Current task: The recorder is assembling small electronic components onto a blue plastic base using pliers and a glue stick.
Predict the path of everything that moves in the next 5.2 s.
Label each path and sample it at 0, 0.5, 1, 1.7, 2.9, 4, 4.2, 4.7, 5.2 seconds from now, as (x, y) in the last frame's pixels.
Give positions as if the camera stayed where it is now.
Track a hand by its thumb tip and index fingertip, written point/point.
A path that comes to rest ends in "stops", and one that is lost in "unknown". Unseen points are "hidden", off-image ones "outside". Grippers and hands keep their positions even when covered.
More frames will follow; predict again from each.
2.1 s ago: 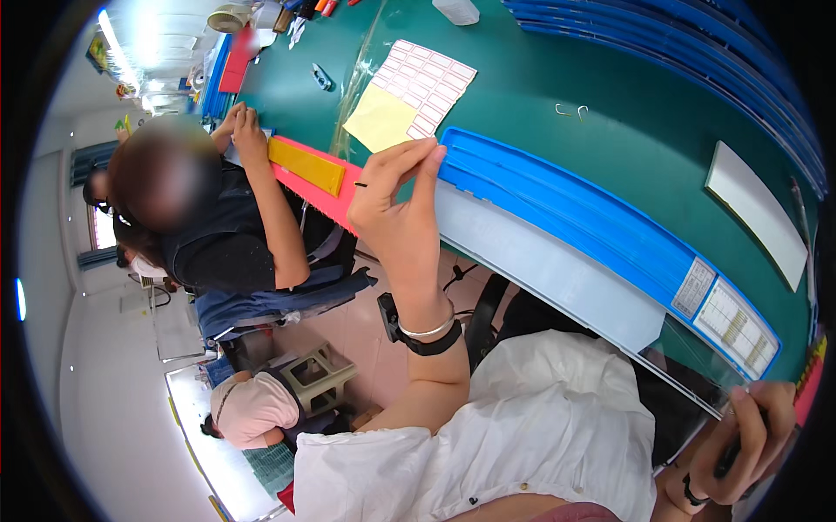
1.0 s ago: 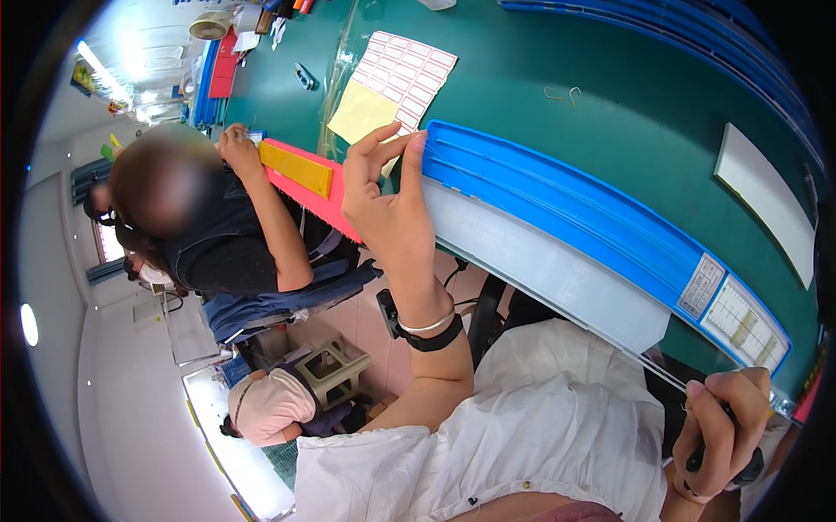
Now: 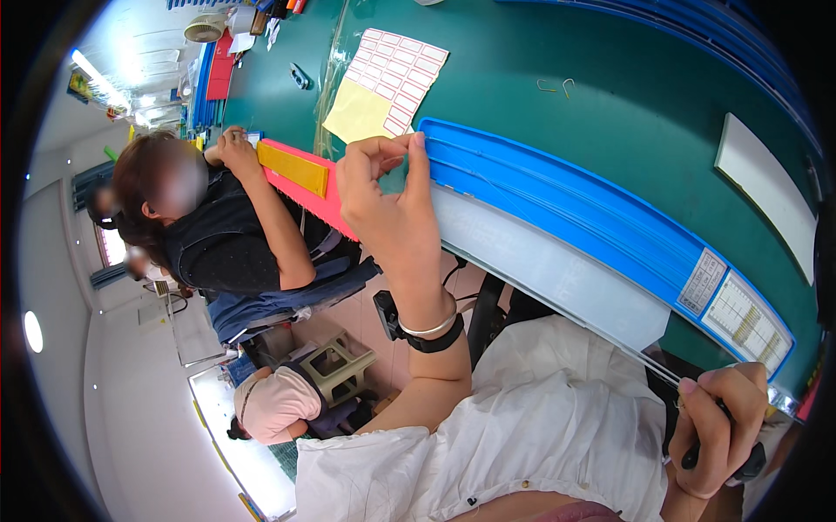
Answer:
left hand: (418, 138)/(405, 152) (413, 136)/(384, 138) (418, 137)/(384, 141) (423, 143)/(408, 151) (423, 137)/(399, 143) (422, 139)/(394, 145) (422, 137)/(393, 141) (419, 140)/(381, 136) (419, 138)/(387, 139)
right hand: (683, 392)/(692, 387) (684, 394)/(693, 388) (691, 396)/(698, 387) (692, 381)/(698, 375) (704, 379)/(712, 373) (697, 380)/(707, 375) unknown

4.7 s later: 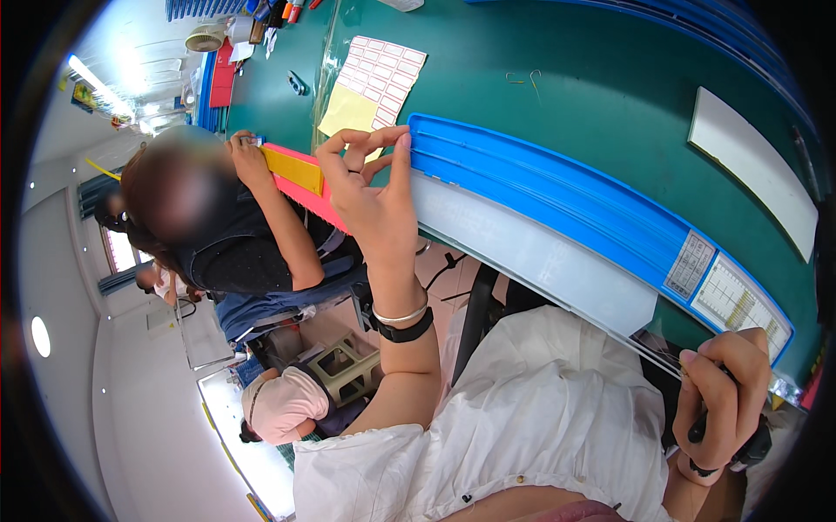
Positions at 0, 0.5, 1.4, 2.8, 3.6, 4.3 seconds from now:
black-handled pliers: (731, 428) (731, 427) (735, 426) (799, 358) (793, 345) (790, 341)
left hand: (404, 138)/(368, 136) (404, 137)/(373, 139) (422, 141)/(390, 142) (734, 279)/(741, 267) (737, 285)/(741, 274) (713, 359)/(739, 299)

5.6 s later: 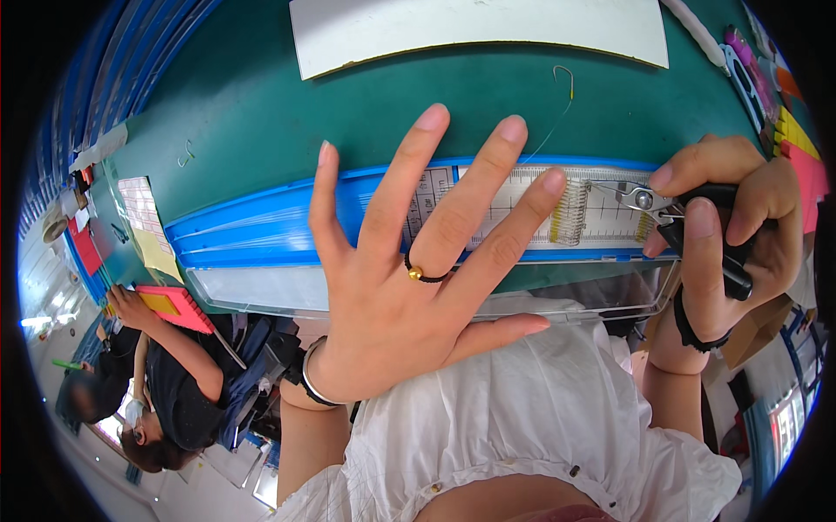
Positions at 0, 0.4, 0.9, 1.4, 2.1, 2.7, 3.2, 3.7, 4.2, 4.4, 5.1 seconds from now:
black-handled pliers: (674, 215) (676, 215) (674, 218) (667, 216) (673, 211) (709, 268) (710, 254) (714, 240) (713, 226) (705, 212) (702, 210)
long blue plastic case with clear lid: (359, 213) (359, 213) (359, 213) (359, 213) (359, 213) (359, 213) (297, 229) (300, 225) stops
fishing line with yellow-wrapped hooks: (554, 128) (554, 128) (554, 128) (554, 128) (554, 128) (552, 129) (619, 213) (600, 201) (600, 173) stops
right hand: (700, 191)/(737, 214) (711, 189)/(741, 222) (709, 193)/(739, 225) (694, 189)/(732, 218) (706, 183)/(734, 204) (720, 275)/(753, 259) (776, 298)/(746, 221) (754, 287)/(763, 216) (735, 256)/(753, 213) (711, 233)/(748, 210) (723, 216)/(754, 211)

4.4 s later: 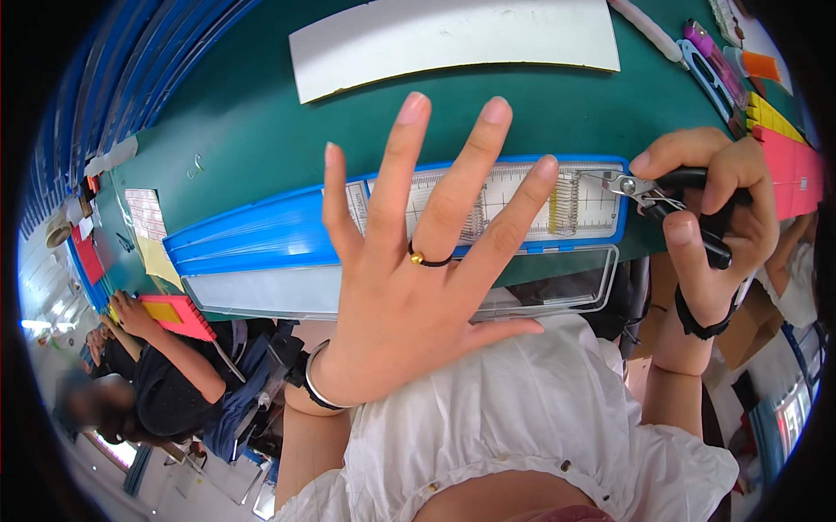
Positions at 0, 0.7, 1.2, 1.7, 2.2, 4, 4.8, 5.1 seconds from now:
black-handled pliers: (664, 198) (662, 198) (662, 196) (654, 196) (804, 321) hidden hidden hidden
left hand: (538, 322)/(536, 186) (541, 322)/(532, 198) (524, 310)/(526, 187) (525, 313)/(525, 182) (481, 315)/(408, 180) (609, 474)/(624, 426) (205, 271)/(177, 266) (172, 283)/(164, 279)
right hand: (668, 216)/(710, 193) (679, 200)/(718, 193) (678, 198)/(714, 191) (667, 199)/(707, 184) unknown

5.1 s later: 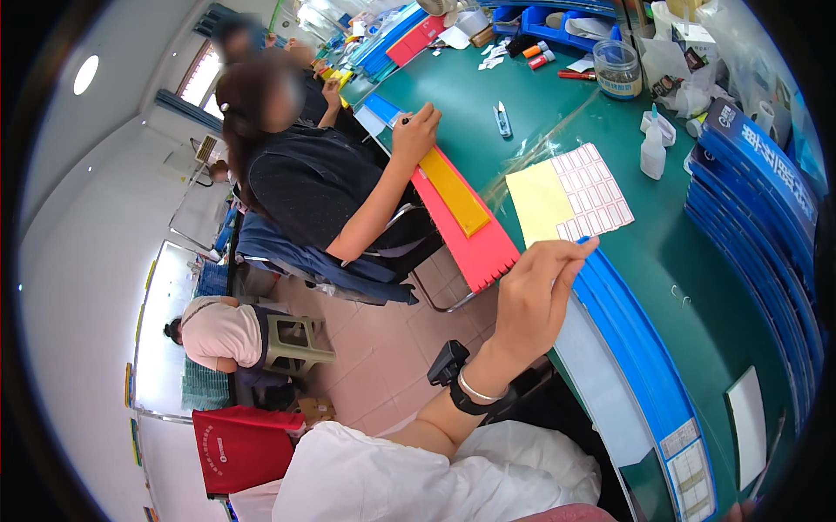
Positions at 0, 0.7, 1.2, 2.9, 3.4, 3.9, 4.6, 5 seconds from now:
black-handled pliers: hidden hidden outside (692, 515) outside hidden (713, 508) (713, 507)
left hand: (580, 261)/(583, 252) (588, 250)/(585, 240) (569, 244)/(566, 234) (634, 288)/(634, 265) (715, 450)/(725, 436) (709, 463)/(719, 452) (702, 462)/(731, 428) (703, 462)/(730, 431)

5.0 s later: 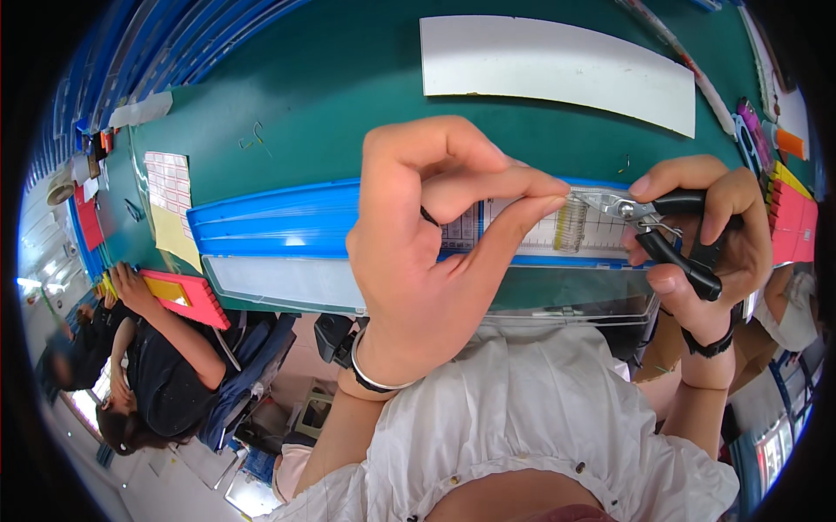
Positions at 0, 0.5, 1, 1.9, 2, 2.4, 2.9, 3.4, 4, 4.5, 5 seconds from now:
black-handled pliers: (657, 222) (660, 219) (664, 221) (661, 221) (660, 221) (659, 223) (666, 227) (660, 226) (664, 223) (658, 221) (734, 237)
fishing line with yellow-wrapped hooks: (580, 181) (579, 169) stops
left hand: (537, 195)/(477, 145) (546, 342)/(552, 210) (537, 337)/(540, 216) (539, 327)/(533, 209) (539, 327)/(534, 210) (531, 328)/(537, 213) (524, 326)/(542, 216) (528, 325)/(535, 212) (525, 323)/(532, 205) (540, 338)/(532, 200) (503, 182)/(501, 166)
right hand: (647, 274)/(704, 212) (677, 219)/(710, 213) (680, 226)/(718, 218) (673, 225)/(717, 216) (674, 228)/(718, 216) (668, 236)/(716, 222) (679, 231)/(720, 229) (673, 225)/(718, 223) (676, 228)/(718, 226) (671, 224)/(710, 228) (747, 242)/(764, 242)

